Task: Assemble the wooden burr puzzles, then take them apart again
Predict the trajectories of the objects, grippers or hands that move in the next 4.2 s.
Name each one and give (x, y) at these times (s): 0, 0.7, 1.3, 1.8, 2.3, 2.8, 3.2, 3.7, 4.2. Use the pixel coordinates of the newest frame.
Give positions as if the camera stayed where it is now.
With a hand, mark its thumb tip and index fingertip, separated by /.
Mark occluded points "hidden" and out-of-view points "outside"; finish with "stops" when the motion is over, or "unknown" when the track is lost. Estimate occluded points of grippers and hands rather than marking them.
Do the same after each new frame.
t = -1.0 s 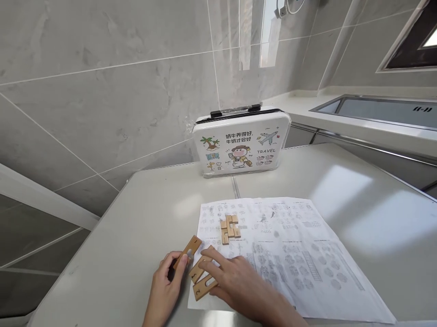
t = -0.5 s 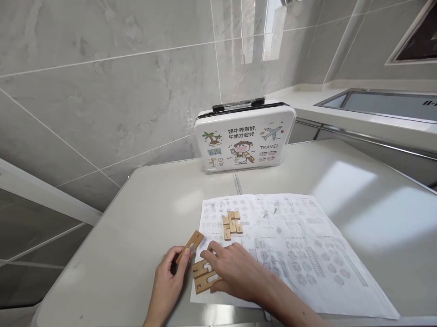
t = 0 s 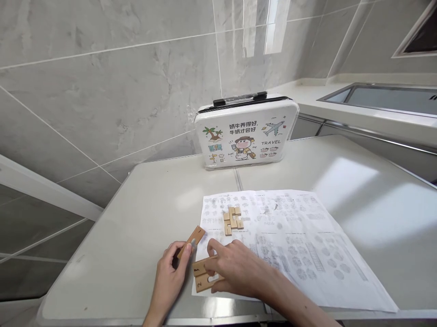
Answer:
flat notched wooden slat marked 3: (191, 243) (192, 242) (193, 242) (192, 242) (190, 229) (235, 224) (261, 224) (272, 230) (270, 229)
flat notched wooden slat marked 1: (206, 265) (209, 267) (209, 274) (209, 270) (241, 263) (266, 224) (286, 224) (287, 219) (285, 220)
flat slotted wooden slat marked 2: (208, 281) (208, 284) (206, 285) (204, 282) (227, 240) (274, 232) (296, 231) (295, 230) (319, 228)
left hand: (190, 246)/(191, 255) (192, 245)/(192, 254) (192, 246)/(192, 254) (192, 245)/(192, 254) (190, 233)/(195, 240) (250, 222)/(248, 223) (277, 221)/(273, 232) (289, 229)/(293, 241) (290, 233)/(291, 242)
right hand: (212, 292)/(213, 275) (216, 290)/(219, 284) (221, 293)/(219, 291) (220, 292)/(219, 287) (232, 252)/(236, 262) (279, 229)/(277, 246) (301, 229)/(293, 240) (303, 231)/(291, 234) (323, 226)/(311, 234)

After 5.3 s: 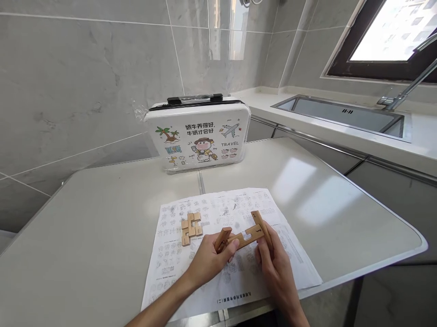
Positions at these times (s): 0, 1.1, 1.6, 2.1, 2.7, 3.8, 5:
flat notched wooden slat marked 3: (222, 239) (221, 239) (221, 239) (222, 239) (223, 240) (235, 258) (272, 241)
flat notched wooden slat marked 1: (246, 237) (242, 239) (241, 239) (245, 237) (246, 237) (256, 250) (234, 246)
flat slotted wooden slat marked 2: (263, 231) (255, 234) (253, 234) (242, 237) (240, 235) (248, 253) (230, 236)
left hand: (240, 240)/(231, 259) (237, 240)/(229, 256) (237, 240)/(231, 257) (238, 240)/(231, 257) (237, 240)/(230, 255) (236, 265)/(241, 265) (225, 228)/(229, 238)
right hand: (259, 238)/(257, 218) (255, 243)/(252, 219) (254, 244)/(250, 220) (245, 249)/(239, 223) (244, 251)/(237, 224) (242, 258)/(237, 248) (279, 238)/(274, 233)

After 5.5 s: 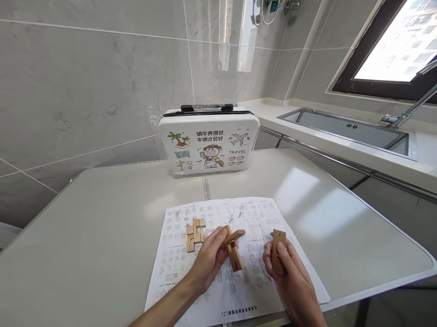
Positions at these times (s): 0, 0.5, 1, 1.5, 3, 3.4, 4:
flat notched wooden slat marked 3: (278, 252) (253, 255) (248, 260) (247, 255) (233, 281) (249, 244) (272, 205)
flat notched wooden slat marked 1: (233, 250) (236, 267) (236, 279) (231, 274) (231, 290) (248, 248) (272, 205)
flat slotted wooden slat marked 2: (234, 239) (236, 248) (234, 257) (230, 254) (236, 276) (247, 245) (272, 205)
left hand: (228, 227)/(235, 233) (237, 237)/(236, 252) (243, 246)/(236, 259) (237, 240)/(239, 256) (239, 250)/(252, 260) (232, 230)/(252, 238) (237, 236)/(249, 249)
right hand: (281, 243)/(273, 242) (252, 253)/(236, 244) (246, 251)/(237, 252) (258, 249)/(251, 252) (243, 277)/(248, 288) (262, 246)/(257, 250) (278, 206)/(283, 210)

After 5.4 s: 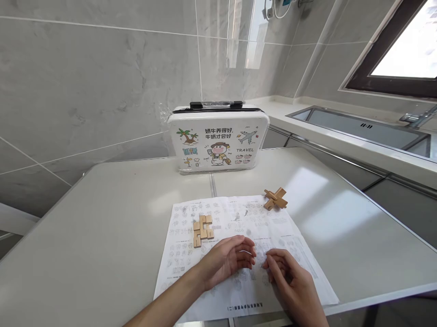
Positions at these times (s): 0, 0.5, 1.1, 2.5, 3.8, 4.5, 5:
left hand: (246, 236)/(254, 247) (245, 236)/(253, 246) (245, 239)/(253, 248) (251, 244)/(257, 253) (244, 252)/(231, 258) (245, 254)/(231, 259) (221, 246)/(218, 243)

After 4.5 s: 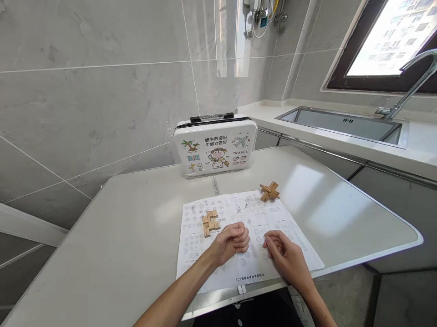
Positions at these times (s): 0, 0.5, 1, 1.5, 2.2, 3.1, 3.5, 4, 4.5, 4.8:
small pale notched wooden block: (206, 226) (206, 226) (206, 226) (208, 227) (212, 232) (222, 251) (220, 248) (219, 246) (223, 244) (227, 246)
small pale notched wooden block: (211, 220) (211, 222) (211, 224) (212, 227) (216, 234) (223, 266) (219, 278) stops
small pale notched wooden block: (216, 219) (216, 219) (216, 220) (218, 222) (223, 228) (235, 249) (234, 250) (237, 247) (233, 249) (227, 250)
left hand: (245, 231)/(235, 238) (227, 228)/(224, 227) (222, 235)/(216, 211) (223, 235)/(218, 214) (229, 244)/(224, 220) (240, 270)/(238, 239) (223, 269)/(223, 237) (220, 262)/(218, 238) (226, 264)/(223, 233) (229, 268)/(227, 237)
right hand: (266, 237)/(265, 240) (266, 239)/(265, 241) (267, 239)/(265, 241) (266, 238)/(265, 242) (267, 239)/(266, 241) (266, 240)/(266, 242) (248, 255)/(246, 250) (234, 260)/(237, 254) (240, 251)/(233, 243) (238, 253)/(234, 246)

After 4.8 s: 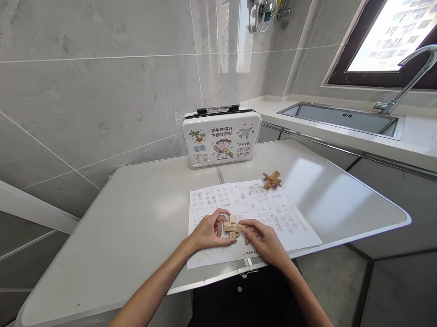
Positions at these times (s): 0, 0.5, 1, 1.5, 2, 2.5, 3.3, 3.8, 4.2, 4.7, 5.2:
small pale notched wooden block: (233, 225) (235, 230) (233, 224) (226, 213) (226, 212) (230, 218) (234, 222) (234, 222) (233, 219) stops
small pale notched wooden block: (236, 234) (236, 234) (236, 234) (236, 228) (239, 222) (241, 220) (244, 225) (249, 226) (246, 221) stops
small pale notched wooden block: (233, 228) (235, 226) (233, 220) (225, 208) (224, 208) (228, 214) (233, 218) stops
left hand: (236, 243)/(233, 217) (239, 249)/(234, 221) (237, 242)/(230, 216) (232, 223)/(222, 207) (231, 222)/(221, 206) (236, 230)/(227, 212) (236, 236)/(231, 216) (238, 236)/(231, 215) (237, 232)/(229, 212) (237, 233)/(230, 212) (236, 227)/(233, 211)
right hand: (244, 229)/(239, 225) (245, 227)/(240, 224) (245, 226)/(242, 221) (236, 237)/(237, 231) (240, 229)/(239, 226) (243, 228)/(240, 223) (240, 232)/(242, 231) (243, 229)/(241, 223) (247, 226)/(242, 212) stops

